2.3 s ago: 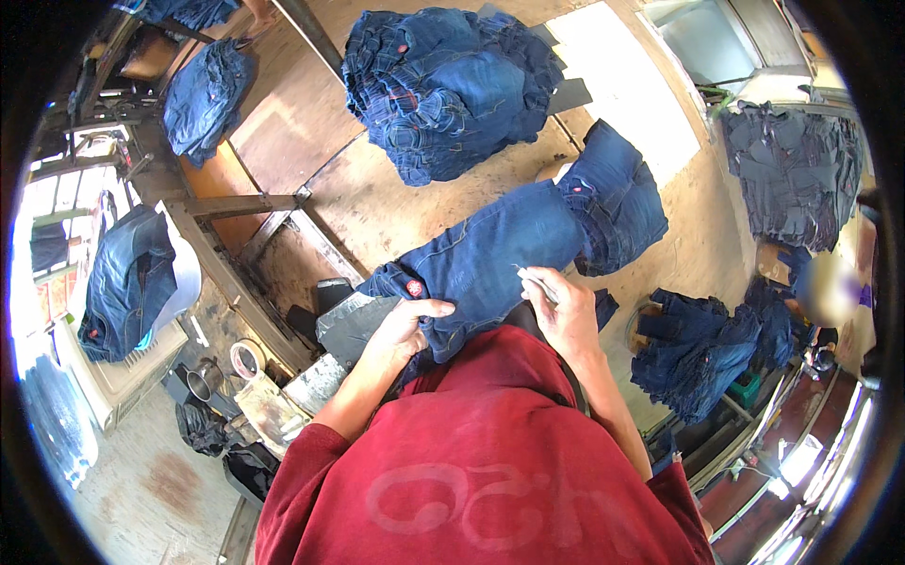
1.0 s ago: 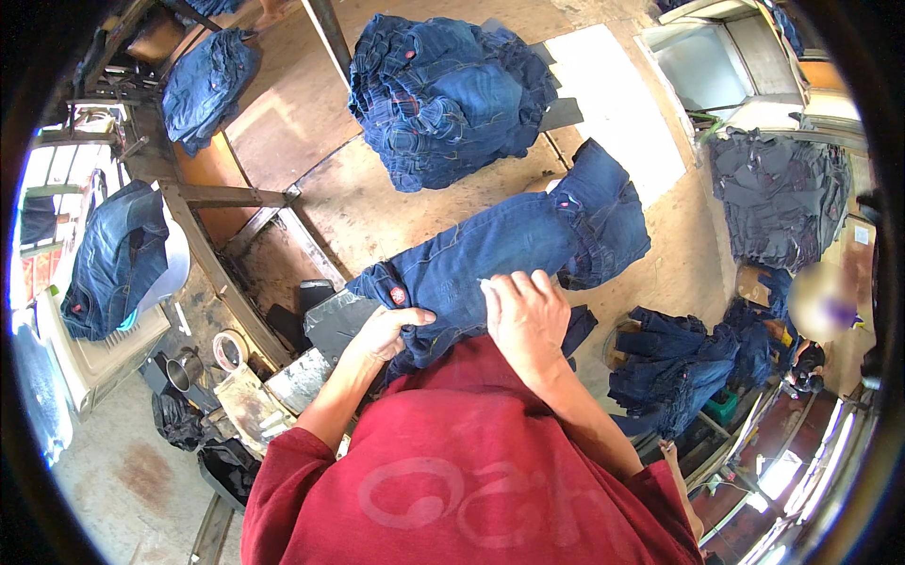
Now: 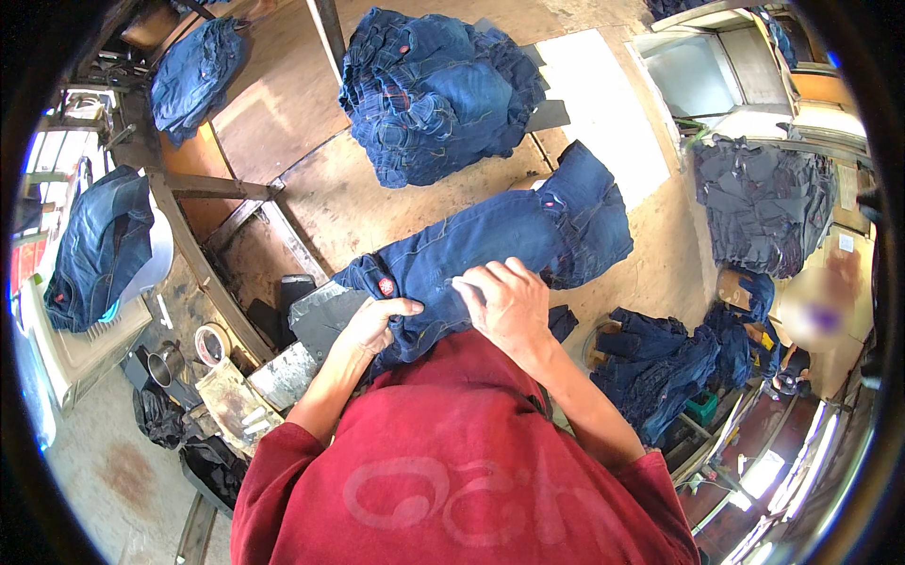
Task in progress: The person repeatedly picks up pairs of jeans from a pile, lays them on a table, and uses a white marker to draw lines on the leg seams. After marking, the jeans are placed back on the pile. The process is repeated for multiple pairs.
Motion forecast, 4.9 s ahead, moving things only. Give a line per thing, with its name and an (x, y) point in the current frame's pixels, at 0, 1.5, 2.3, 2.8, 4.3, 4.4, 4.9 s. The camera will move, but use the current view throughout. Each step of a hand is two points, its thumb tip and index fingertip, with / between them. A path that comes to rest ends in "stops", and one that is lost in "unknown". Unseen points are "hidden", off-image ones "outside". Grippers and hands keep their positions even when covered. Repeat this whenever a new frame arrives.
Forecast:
white marker tool: (464, 284) (460, 275) (537, 228) (534, 221) (520, 264) (518, 265) (518, 255)
blue jeans: (452, 264) (440, 268) (488, 245) stops
left hand: (413, 309)/(422, 294) (417, 309)/(429, 291) (503, 274)/(449, 252) (497, 266)/(478, 259) (493, 284)/(499, 272) stops
right hand: (462, 282)/(470, 283) (456, 275)/(458, 264) (539, 215)/(524, 220) (518, 239)/(523, 219) (521, 284)/(521, 268) (522, 277)/(523, 264) (518, 277)/(520, 259)

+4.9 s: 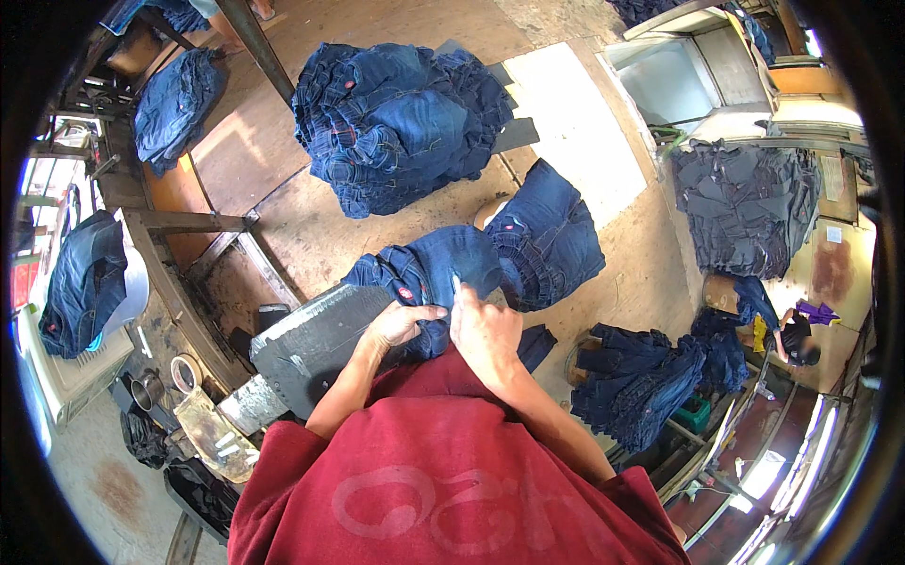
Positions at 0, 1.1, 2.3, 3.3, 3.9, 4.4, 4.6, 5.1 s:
white marker tool: (457, 287) (529, 282) (481, 340) (401, 320) (415, 337) (401, 314) (411, 323) (413, 323)
blue jeans: (436, 271) (427, 284) (413, 286) (378, 305) stops
left hand: (438, 314)/(446, 301) (412, 335)/(408, 317) (393, 358)/(384, 330) (408, 242)/(376, 246) (398, 221)/(381, 234) stops
right hand: (457, 309)/(459, 290) (517, 282)/(521, 279) (459, 346)/(471, 345) (407, 325)/(402, 316) (417, 337)/(408, 325) (406, 324)/(401, 317) stops

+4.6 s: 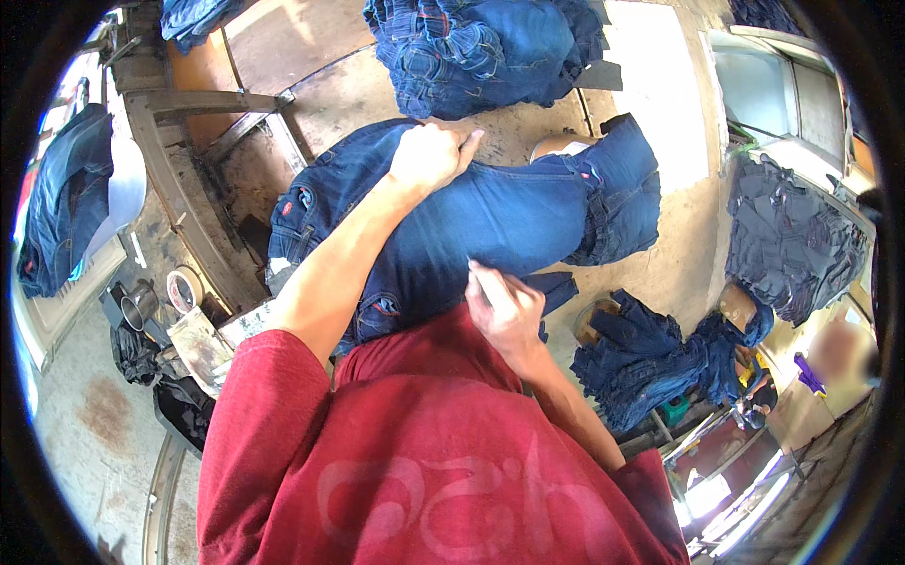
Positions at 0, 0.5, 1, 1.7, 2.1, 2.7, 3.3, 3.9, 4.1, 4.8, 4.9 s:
white marker tool: (477, 271) (479, 272) (477, 261) (477, 263) (478, 263) (477, 263) (521, 246) (543, 249) (521, 252) (525, 287) (512, 293)
left hand: (481, 136)/(458, 145) (480, 134)/(457, 148) (480, 136)/(457, 148) (479, 134)/(458, 145) (479, 134)/(457, 147) (479, 136)/(455, 148) (380, 315)/(347, 306) (422, 284)/(411, 266) (448, 289)/(435, 262) (438, 316)/(443, 279) (434, 320)/(442, 281)
right hand: (476, 276)/(473, 267) (475, 275)/(474, 266) (477, 269)/(476, 265) (476, 268)/(476, 262) (479, 269)/(478, 266) (479, 271)/(479, 265) (510, 247)/(515, 242) (523, 248)/(528, 246) (495, 258)/(508, 247) (528, 300)/(530, 287) (515, 307)/(522, 299)

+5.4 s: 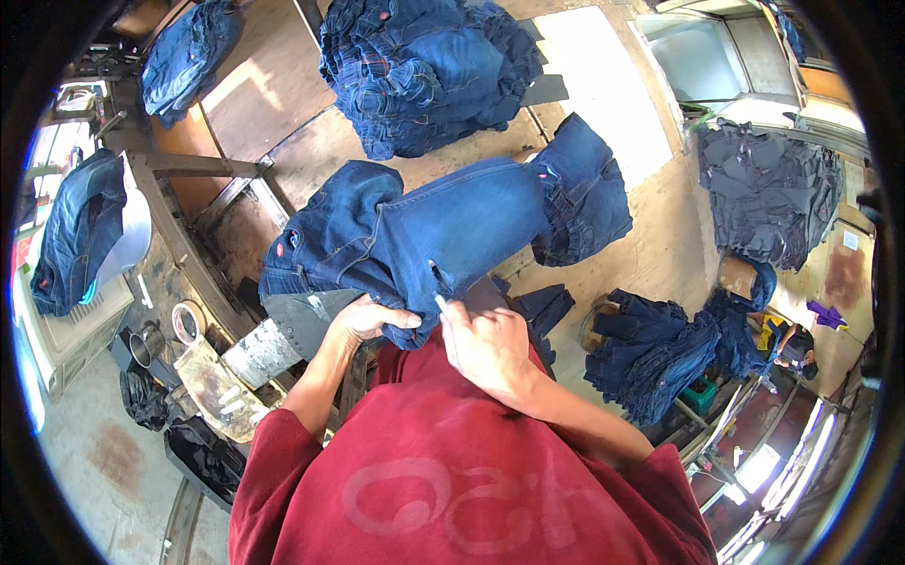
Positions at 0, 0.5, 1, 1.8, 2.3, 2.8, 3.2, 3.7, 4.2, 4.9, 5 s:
white marker tool: (443, 305) (448, 312) (488, 247) (702, 200) (627, 168) (562, 210) (640, 190) (529, 286) (539, 259) (597, 196) (624, 194)
blue jeans: (417, 240) (421, 238) (416, 245) (549, 187) (445, 55) (421, 65) stops
blue jeans: (581, 192) (581, 192) (581, 192) (581, 192) (581, 192) (572, 185) (617, 170) (503, 193) (460, 231) (452, 223) (446, 224)
left hand: (415, 325)/(427, 289) (413, 323)/(427, 288) (408, 321)/(420, 286) (547, 166)/(529, 139) (322, 63)/(296, 57) (357, 238)/(334, 221) (614, 222)/(599, 213) (423, 216)/(435, 212) (400, 219)/(403, 220) (307, 262)/(290, 266) (418, 245)/(402, 228)
right hand: (450, 314)/(459, 312) (457, 318)/(461, 312) (501, 256)/(505, 256) (698, 173)/(693, 169) (611, 169)/(615, 168) (564, 223)/(571, 214) (621, 196)/(636, 191) (519, 288)/(522, 276) (524, 265)/(526, 265) (594, 165)/(593, 189) (618, 162)/(619, 181)

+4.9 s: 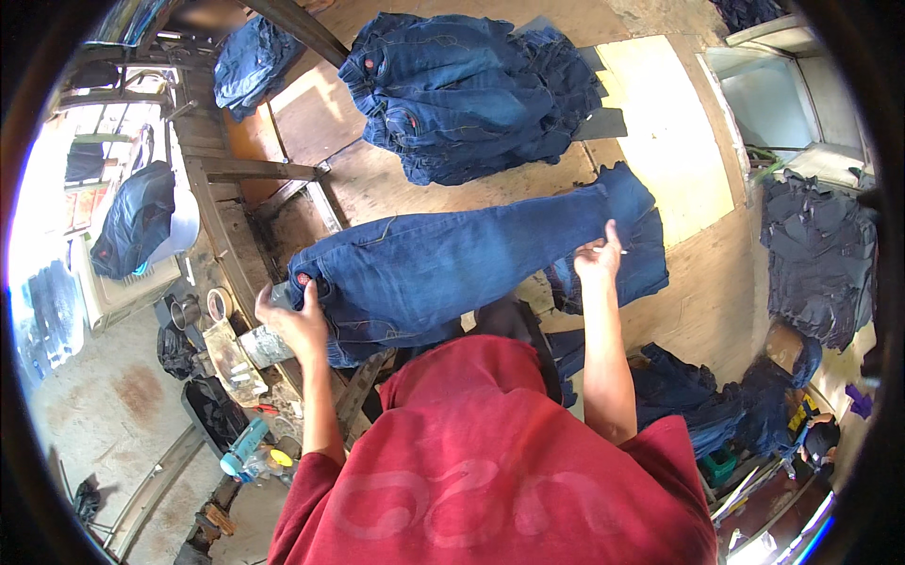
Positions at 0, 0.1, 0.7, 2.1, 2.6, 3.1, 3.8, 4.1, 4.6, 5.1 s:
white marker tool: (611, 251) (640, 253) (398, 314) (435, 275) (428, 250) (431, 253) (435, 257) (434, 258) (437, 258) (443, 269)
blue jeans: (438, 266) (450, 261) (374, 278) (405, 277) (384, 278) (387, 279) (390, 279) stops
left hand: (307, 281)/(294, 282) (395, 284)/(378, 269) (526, 319)/(520, 275) (469, 230)/(430, 233) (467, 199)/(439, 211) (466, 197)/(438, 209) stops
right hand: (614, 218)/(608, 244) (638, 217)/(636, 239) (374, 309)/(379, 305) (437, 287)/(437, 274) (429, 263)/(429, 251) (434, 266)/(432, 256) (436, 263)/(435, 258) (435, 270)/(434, 263) (437, 264)/(436, 259) (442, 276)/(441, 271)

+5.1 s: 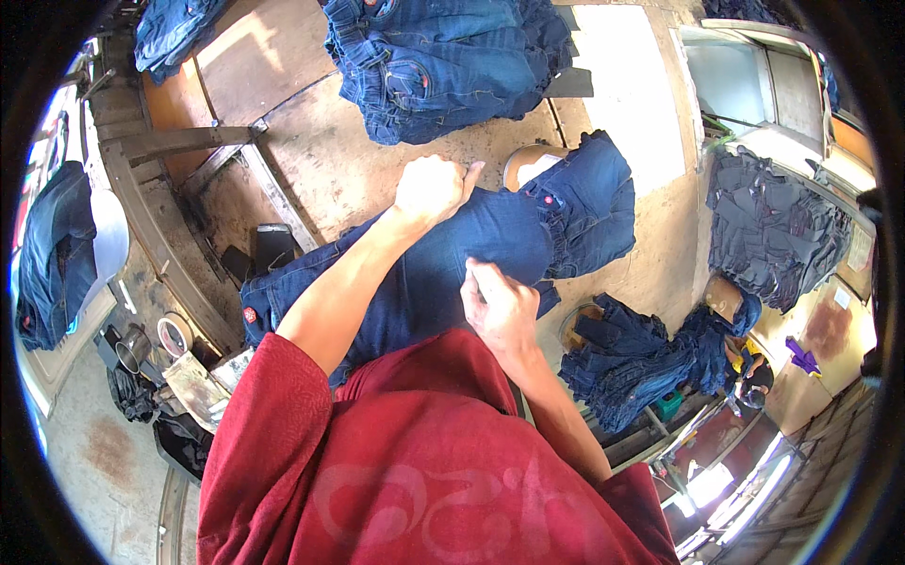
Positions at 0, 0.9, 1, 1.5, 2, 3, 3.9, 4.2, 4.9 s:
white marker tool: (472, 267) (473, 260) (470, 256) (576, 274) (580, 219) (349, 301) (356, 291) (361, 300) (365, 306)
blue jeans: (417, 282) (420, 281) (418, 281) (416, 274) (419, 276) (397, 293) (401, 283) stops
left hand: (480, 169)/(450, 183) (480, 170)/(447, 185) (478, 169)/(446, 186) (429, 166)/(394, 167) (353, 264)/(329, 241) (357, 268)/(349, 258) (361, 263)/(340, 255) stops
right hand: (470, 275)/(470, 271) (471, 267)/(469, 262) (468, 265)/(466, 260) (562, 255)/(558, 266) (563, 198)/(569, 222) (348, 300)/(347, 287) (355, 297)/(353, 290) (353, 293)/(351, 287) (359, 297)/(360, 296)

